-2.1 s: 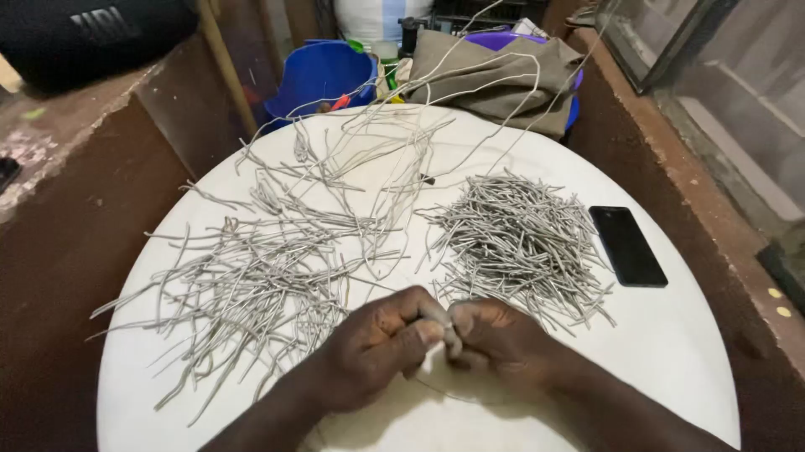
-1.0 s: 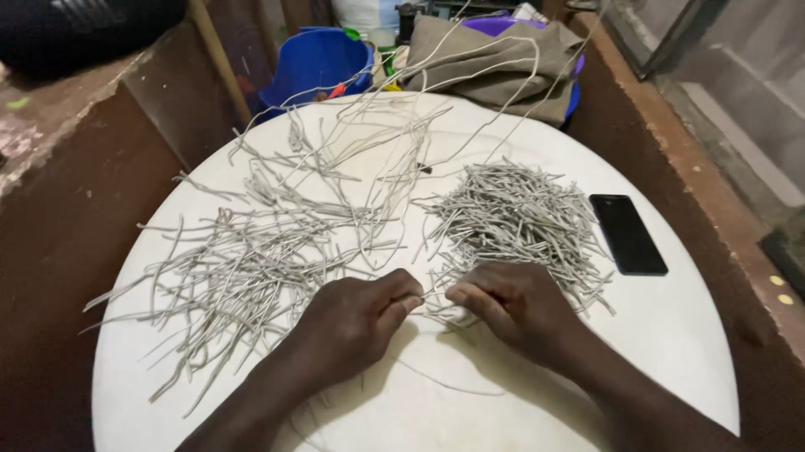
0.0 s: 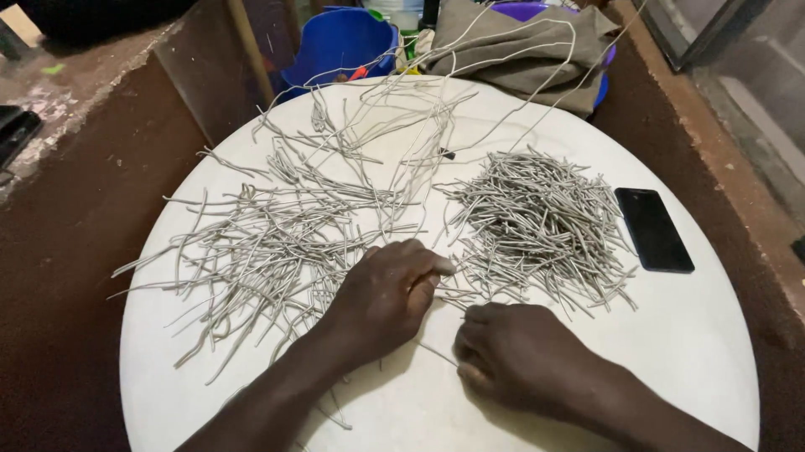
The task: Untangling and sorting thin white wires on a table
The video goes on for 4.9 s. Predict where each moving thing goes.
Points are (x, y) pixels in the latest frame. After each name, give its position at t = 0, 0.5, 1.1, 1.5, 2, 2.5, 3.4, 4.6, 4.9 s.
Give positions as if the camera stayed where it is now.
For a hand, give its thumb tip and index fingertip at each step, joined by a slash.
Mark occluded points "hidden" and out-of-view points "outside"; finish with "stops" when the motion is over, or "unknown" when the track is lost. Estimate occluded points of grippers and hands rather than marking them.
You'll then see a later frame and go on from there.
thin curved wire strand: (440, 355) (458, 368) (469, 318) (470, 281) (460, 295) (474, 279) (477, 279) (465, 270) (471, 284)
left hand: (433, 280)/(450, 273) (437, 334)/(440, 323) (451, 322)/(439, 322) (448, 284)/(442, 292) (451, 274)/(447, 285) (453, 282)/(455, 279) (453, 291)/(456, 289) (447, 272)/(453, 275) (442, 297)/(443, 292)
right hand: (464, 366)/(481, 365) (500, 371)/(520, 369) (506, 336)/(513, 327) (498, 277)/(506, 308) (477, 303)/(465, 323) (491, 288)/(495, 313) (494, 280)/(512, 299) (472, 286)/(480, 317) (494, 285)/(500, 298)

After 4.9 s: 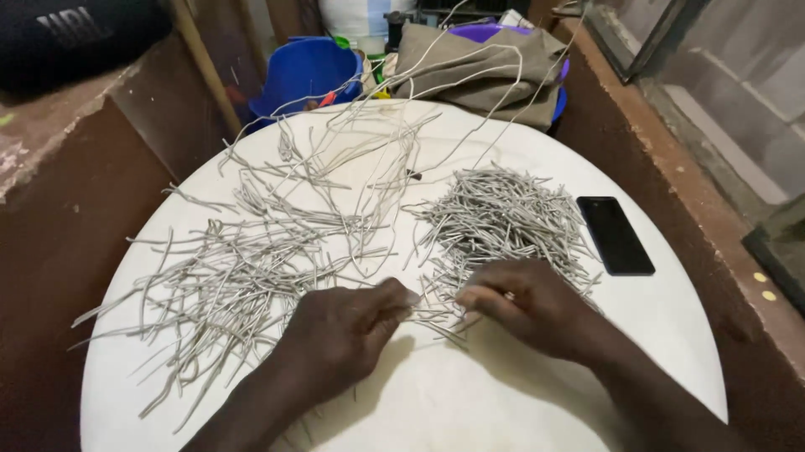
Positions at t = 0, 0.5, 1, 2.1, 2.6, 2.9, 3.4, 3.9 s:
left hand: (408, 317)/(409, 311) (402, 299)/(407, 292) (406, 299)/(417, 291) (331, 248)/(357, 223) (278, 223)/(294, 198) (291, 226)/(306, 209) (291, 228)/(304, 213) (289, 238)/(294, 227)
right hand: (459, 301)/(467, 312) (449, 291)/(457, 316) (442, 296)/(448, 318) (438, 302)/(438, 289) (379, 297)/(386, 286) (404, 293)/(418, 288) (384, 297)/(400, 293) (430, 286)/(439, 278)

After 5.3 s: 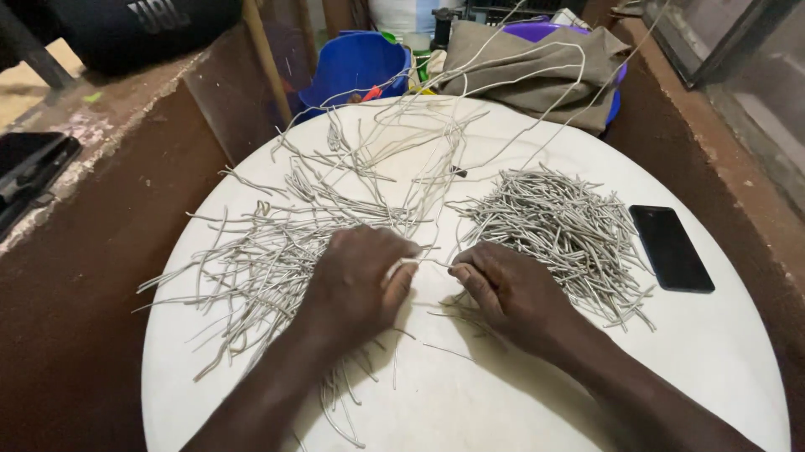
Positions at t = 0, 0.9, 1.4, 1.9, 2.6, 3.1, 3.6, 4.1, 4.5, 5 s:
bent white wire: (430, 261) (439, 261) (435, 266) (446, 273) (443, 272) (471, 306) (448, 274) (450, 277) (463, 283) (451, 286)
left hand: (411, 264)/(415, 251) (428, 264)/(427, 271) (424, 261)/(427, 270) (434, 275)/(435, 283) (439, 268)/(440, 279) (452, 317)/(448, 312) (440, 270)/(441, 276) (439, 270)/(444, 278) (442, 296)/(446, 284) (434, 289)/(431, 288)
right hand: (458, 272)/(470, 287) (449, 277)/(457, 305) (439, 270)/(445, 306) (454, 289)/(466, 317) (451, 284)/(451, 307) (485, 314)/(504, 333) (451, 284)/(466, 311) (453, 287)/(465, 311) (490, 307)/(466, 287) (464, 310)/(482, 313)

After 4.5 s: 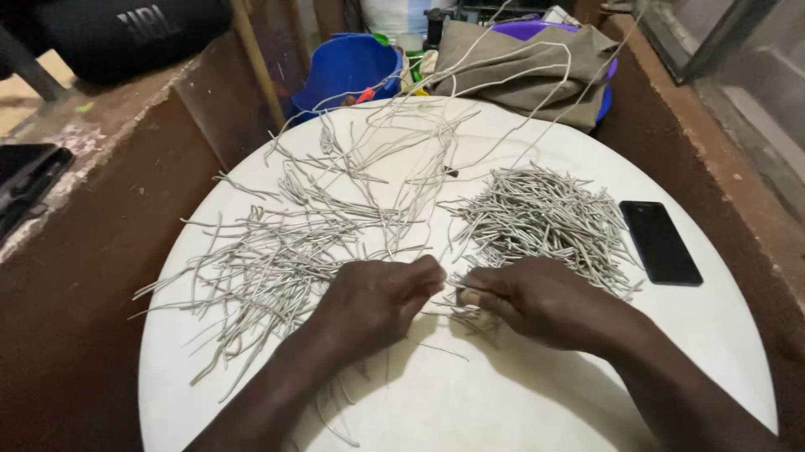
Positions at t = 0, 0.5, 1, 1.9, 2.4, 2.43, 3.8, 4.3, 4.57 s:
bent white wire: (452, 285) (440, 288) (431, 297) (465, 283) (481, 284) (481, 284) hidden hidden hidden
thin white wire: hidden hidden hidden hidden (381, 263) (381, 263) (444, 282) (466, 293) (449, 287)
left hand: (430, 298)/(434, 287) (423, 291)/(420, 290) (429, 280)/(441, 277) (368, 265)/(364, 260) (360, 268)/(361, 277) (360, 269)/(361, 278) (437, 283)/(451, 300) (448, 312)/(445, 316) (445, 295)/(454, 294)
right hand: (478, 307)/(455, 289) (453, 311)/(471, 314) (437, 309)/(449, 324) (463, 291)/(459, 280) (460, 288)/(456, 282) (460, 288)/(456, 281) (465, 281)/(453, 313) (479, 294)/(506, 314) (457, 293)/(448, 315)

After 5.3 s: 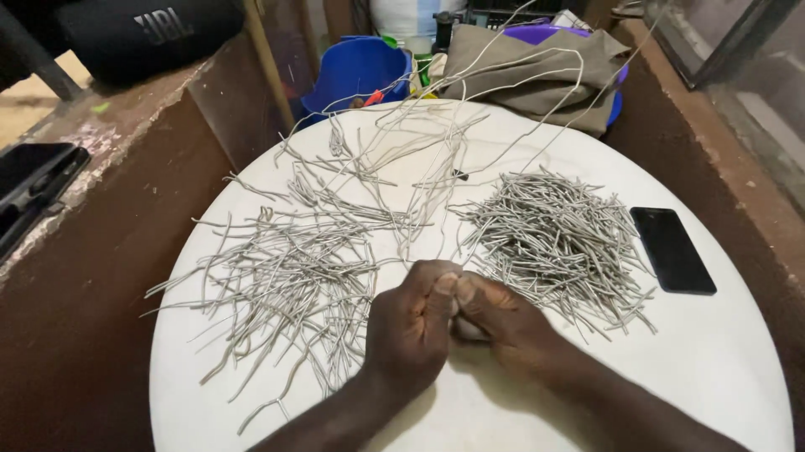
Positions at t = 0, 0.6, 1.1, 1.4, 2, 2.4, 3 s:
thin white wire: (455, 282) (453, 277) (463, 283) (467, 306) (478, 298) (479, 292) hidden
left hand: (451, 285)/(458, 284) (446, 278)/(454, 280) (446, 290)/(456, 301) (452, 303)/(449, 307) (467, 307)/(460, 313) (467, 296)/(456, 322) (338, 275)/(343, 268)
right hand: (459, 284)/(452, 318) (461, 281)/(454, 316) (472, 292)/(491, 320) (476, 313)/(499, 326) (494, 302)/(506, 306) (498, 294)/(494, 287) (481, 300)/(473, 281)

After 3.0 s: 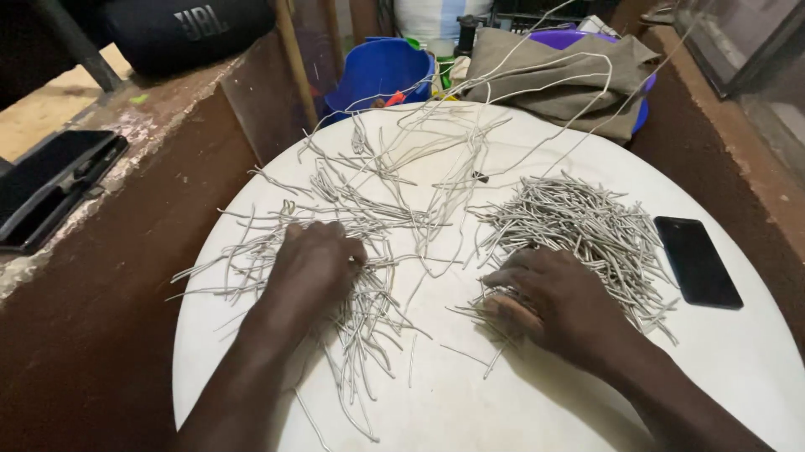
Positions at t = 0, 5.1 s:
left hand: (355, 270)/(360, 263) (396, 235)/(392, 255)

